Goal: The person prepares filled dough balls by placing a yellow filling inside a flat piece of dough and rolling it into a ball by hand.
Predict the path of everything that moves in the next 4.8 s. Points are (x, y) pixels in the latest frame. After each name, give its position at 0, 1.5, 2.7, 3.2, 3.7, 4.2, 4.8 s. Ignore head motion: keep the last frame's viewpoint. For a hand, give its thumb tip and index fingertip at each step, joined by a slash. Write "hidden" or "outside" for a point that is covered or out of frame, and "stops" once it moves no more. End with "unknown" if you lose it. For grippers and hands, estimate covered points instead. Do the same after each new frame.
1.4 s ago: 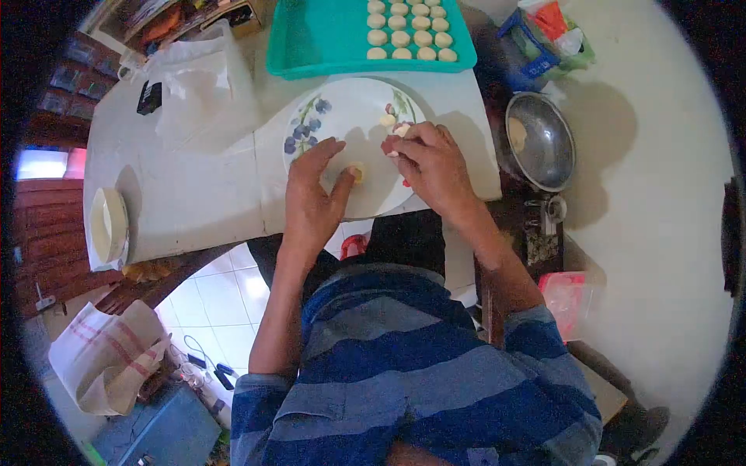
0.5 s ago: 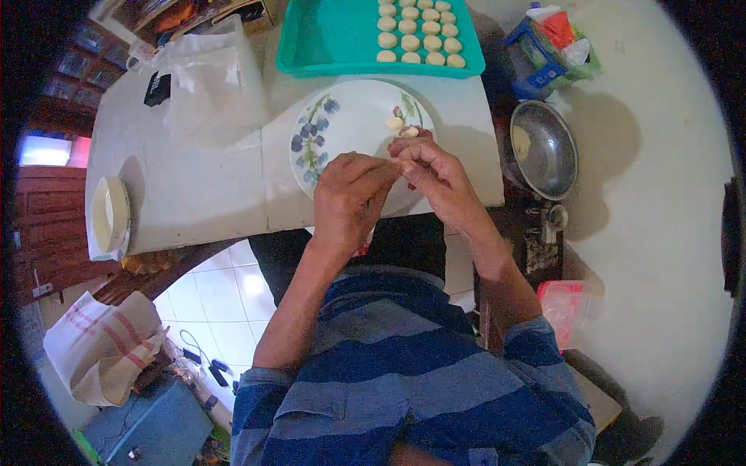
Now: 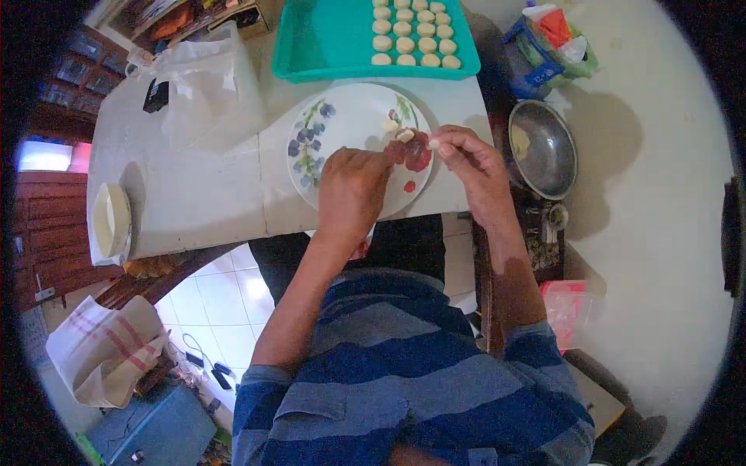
dough piece with yellow filling: hidden (340, 171) (346, 183) (349, 184) stops
left hand: (381, 169)/(387, 156) (333, 178)/(336, 160) (336, 189)/(339, 166) (344, 191)/(346, 170) (342, 188)/(347, 170) (338, 188)/(345, 171) (335, 189)/(346, 172)
right hand: (440, 149)/(432, 141) (350, 180)/(347, 134) (365, 202)/(353, 175) (371, 199)/(351, 181) (371, 211)/(348, 184) (359, 211)/(343, 187) (367, 204)/(359, 179)

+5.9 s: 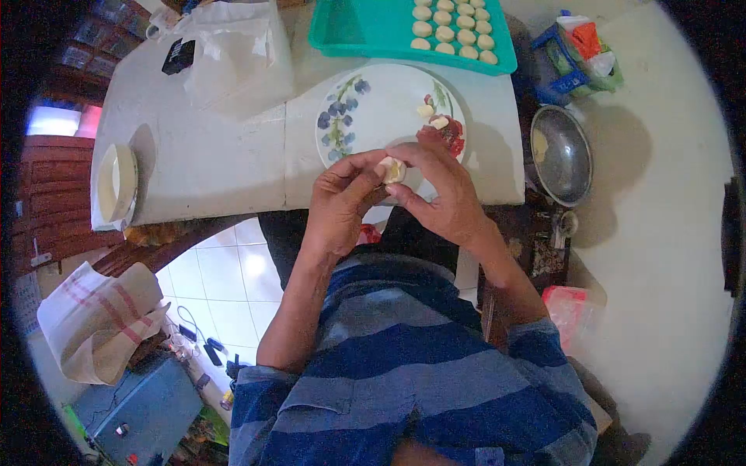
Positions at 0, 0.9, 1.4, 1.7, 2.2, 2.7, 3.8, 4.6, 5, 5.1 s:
right hand: (394, 189)/(391, 153) (395, 167)/(396, 130) (398, 172)/(402, 132) (391, 186)/(391, 141) (401, 171)/(393, 136) (403, 171)/(392, 140) (394, 169)/(388, 135) (397, 188)/(398, 158) (391, 194)/(392, 151) (391, 198)/(389, 154)

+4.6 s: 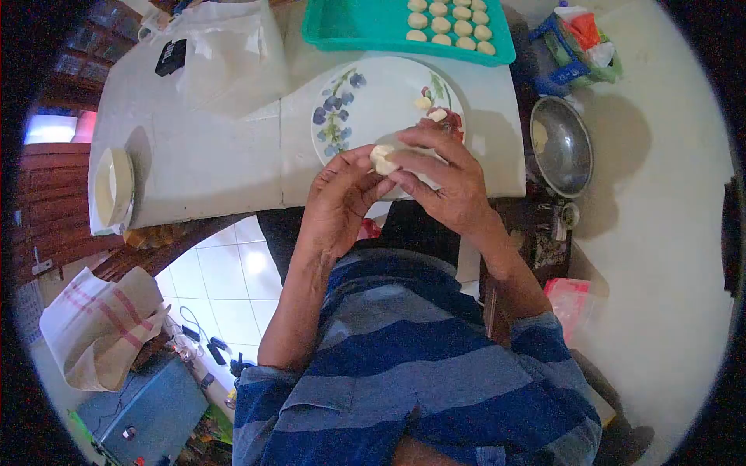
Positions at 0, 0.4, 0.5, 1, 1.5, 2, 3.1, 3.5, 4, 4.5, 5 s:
dough piece with yellow filling: (384, 160) (386, 170) (386, 173) (391, 175) (388, 176) (385, 160) stops
left hand: (365, 162)/(376, 150) (374, 161)/(378, 149) (377, 164)/(379, 150) (375, 166)/(384, 159) (378, 166)/(379, 148) (372, 162)/(378, 150) (382, 164)/(381, 152) (376, 163)/(376, 150) (373, 161)/(374, 148) (370, 163)/(373, 151) (363, 164)/(374, 153)
right hand: (395, 183)/(396, 153) (390, 190)/(389, 146) (389, 194)/(386, 149) (395, 192)/(386, 144) (389, 194)/(378, 139) (401, 168)/(402, 150) (402, 160)/(404, 148) (398, 164)/(402, 152) (408, 165)/(410, 152) (400, 171)/(396, 156) (394, 185)/(386, 155)

